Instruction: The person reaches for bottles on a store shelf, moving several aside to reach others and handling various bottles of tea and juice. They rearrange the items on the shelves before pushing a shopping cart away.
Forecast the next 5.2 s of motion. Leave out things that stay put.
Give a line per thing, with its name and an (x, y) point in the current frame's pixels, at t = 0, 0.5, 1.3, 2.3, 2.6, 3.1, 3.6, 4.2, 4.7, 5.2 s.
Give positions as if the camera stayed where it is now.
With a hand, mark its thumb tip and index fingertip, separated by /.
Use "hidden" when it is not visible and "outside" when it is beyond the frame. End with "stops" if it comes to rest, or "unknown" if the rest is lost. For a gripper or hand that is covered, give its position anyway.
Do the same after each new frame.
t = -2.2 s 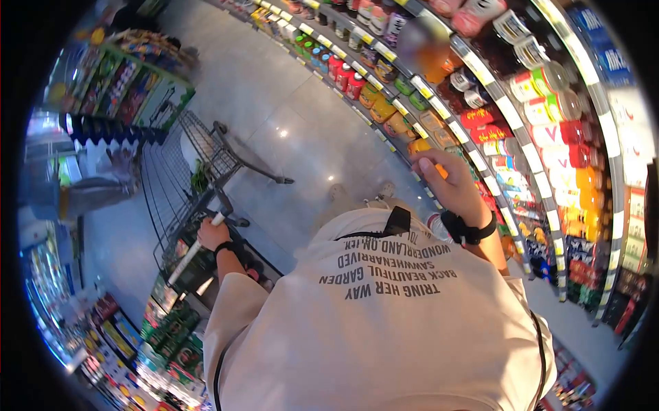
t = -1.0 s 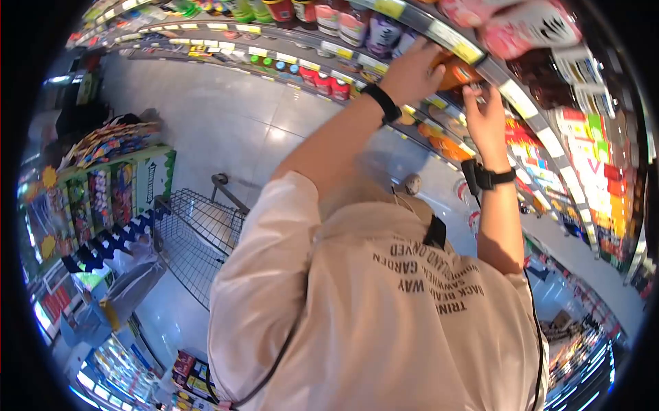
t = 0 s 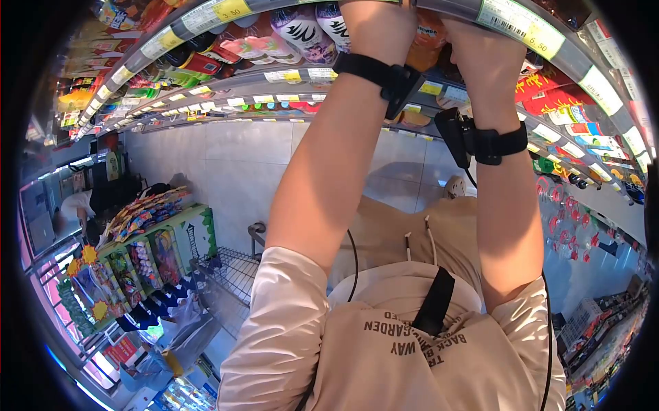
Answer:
orange soda bottle: (410, 46) (400, 48) (400, 35) (400, 33) (402, 31) (386, 33) (387, 65) (377, 57) (382, 40) (388, 35)
left hand: outside (393, 5)/(396, 6) outside outside/(388, 2) (387, 6)/(385, 15) (403, 41)/(381, 24) (390, 101)/(381, 73) (384, 81)/(359, 50) (397, 44)/(373, 13) (410, 42)/(383, 18)
right hand: (436, 1)/outside (446, 38)/(455, 34) (469, 66)/(484, 42) (449, 60)/(457, 44) (440, 43)/(457, 52) (433, 35)/(453, 54) (429, 22)/(446, 49) (432, 29)/(446, 42) (431, 23)/(438, 31) (428, 22)/(452, 52)

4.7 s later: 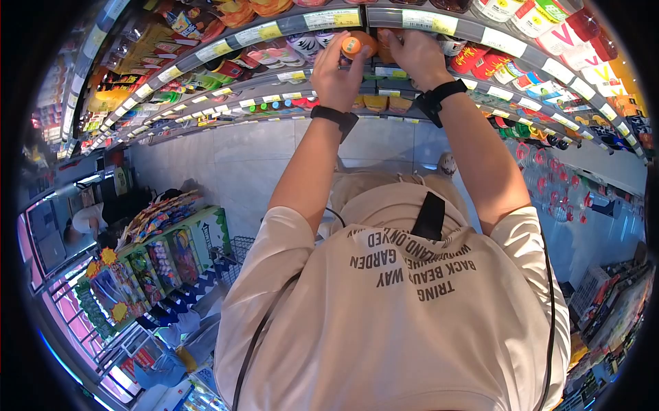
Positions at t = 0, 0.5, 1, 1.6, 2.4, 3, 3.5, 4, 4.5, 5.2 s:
orange soda bottle: (357, 46) (361, 42) (356, 40) (365, 46) (367, 47) (369, 46) (373, 46) (367, 46) stops
left hand: (364, 48)/(350, 33) (373, 45)/(356, 34) (366, 38)/(348, 32) (363, 28)/(353, 28) (365, 24)/(367, 33) (368, 20)/(365, 15) (372, 16)/(370, 14) (369, 36)/(361, 24) (370, 34)/(363, 20) (368, 46)/(350, 29)
right hand: (384, 31)/(392, 34) (382, 31)/(402, 46) (385, 33)/(408, 48) (386, 34)/(403, 42) (389, 35)/(401, 39) (382, 29)/(393, 31) (388, 34)/(397, 30) (381, 34)/(390, 27) (385, 36)/(386, 26) (391, 89)/(403, 68)

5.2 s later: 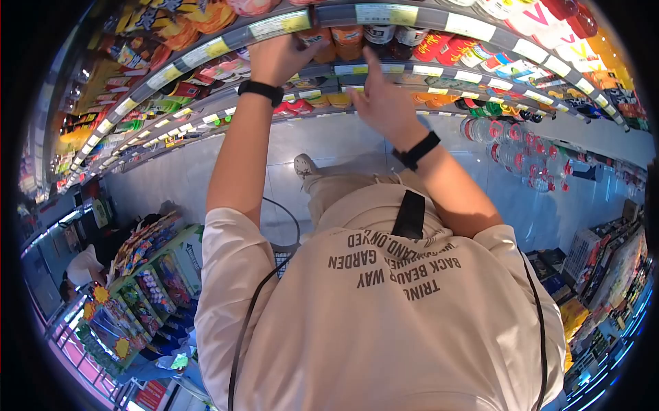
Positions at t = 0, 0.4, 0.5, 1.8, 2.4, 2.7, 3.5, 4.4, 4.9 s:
left hand: (323, 47)/(302, 32) (338, 78)/(305, 51) (349, 100)/(326, 73) (277, 151)/(272, 143) (235, 76)/(216, 69) (238, 57)/(219, 52) (248, 44)/(236, 32) (240, 50)/(243, 39) (243, 52)/(241, 38)
right hand: (351, 90)/(363, 66) (400, 143)/(397, 139) (407, 142)/(405, 139) (297, 148)/(292, 138) (281, 68)/(275, 41) (270, 54)/(277, 28) (269, 45)/(263, 29) (279, 35)/(276, 26) (269, 40)/(271, 28)

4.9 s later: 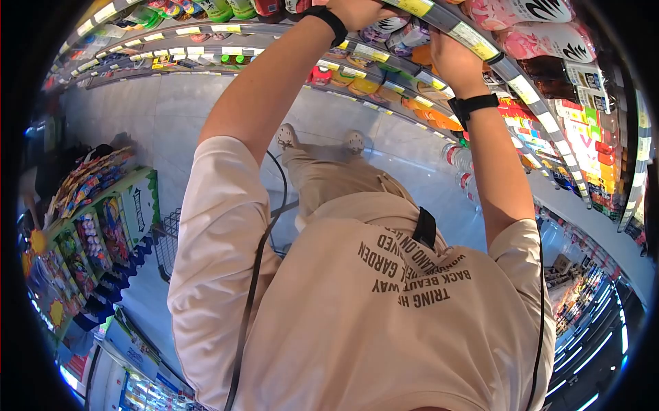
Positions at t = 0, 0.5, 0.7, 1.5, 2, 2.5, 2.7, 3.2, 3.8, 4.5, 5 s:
left hand: (388, 14)/outside (371, 10)/outside outside outside outside outside outside outside outside outside (368, 0)/outside
right hand: (428, 28)/(435, 20) (411, 70)/(430, 41) (402, 120)/(410, 94) (377, 29)/(408, 17) (372, 16)/(394, 23) stops

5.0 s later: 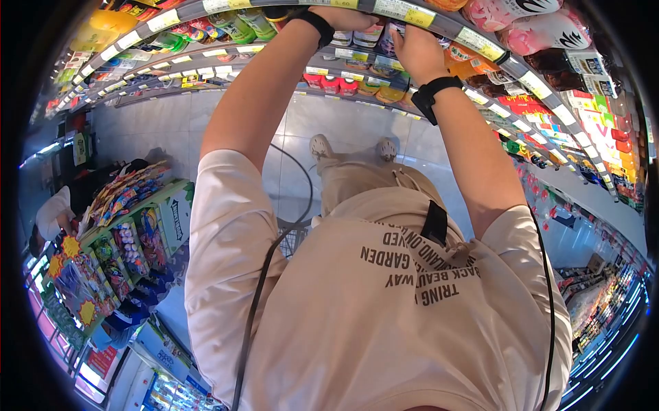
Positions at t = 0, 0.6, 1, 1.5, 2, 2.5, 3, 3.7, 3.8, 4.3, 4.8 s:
left hand: (378, 16)/(378, 2) (379, 17)/(380, 2) (355, 37)/(352, 16) (352, 36)/(325, 22) (351, 36)/(324, 22) (348, 38)/(328, 23) (344, 36)/(328, 24) (323, 49)/(314, 42) (307, 42)/(297, 35) (315, 5)/outside (308, 2)/outside
right hand: (388, 32)/(404, 32) (388, 30)/(404, 34) (388, 31)/(404, 31) (391, 33)/(408, 30) (386, 34)/(404, 28) (368, 75)/(381, 53) (367, 61)/(380, 37) (352, 119)/(342, 89) (362, 144)/(351, 127) (422, 159)/(422, 157) (364, 74)/(358, 40)

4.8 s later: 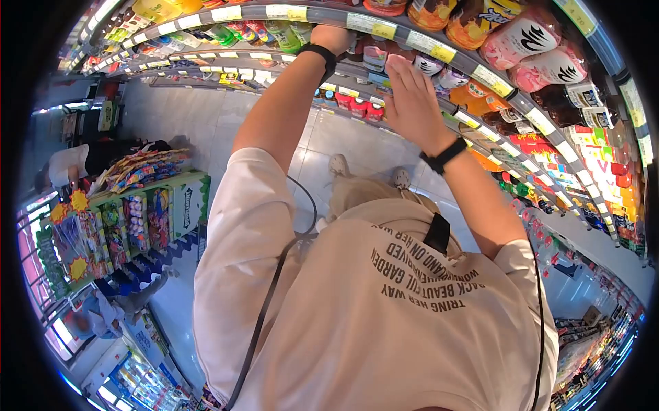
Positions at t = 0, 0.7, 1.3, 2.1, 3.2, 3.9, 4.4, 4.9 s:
left hand: (352, 27)/(350, 20) (350, 30)/(348, 16) (351, 35)/(348, 38) (322, 41)/(325, 20) (324, 26)/(322, 19) stops
right hand: (391, 96)/(390, 67) (389, 51)/(384, 40) (385, 53)/(384, 39) (387, 57)/(385, 41) (371, 50)/(384, 49) (339, 27)/(350, 17) (364, 27)/(367, 8) (346, 36)/(352, 19)

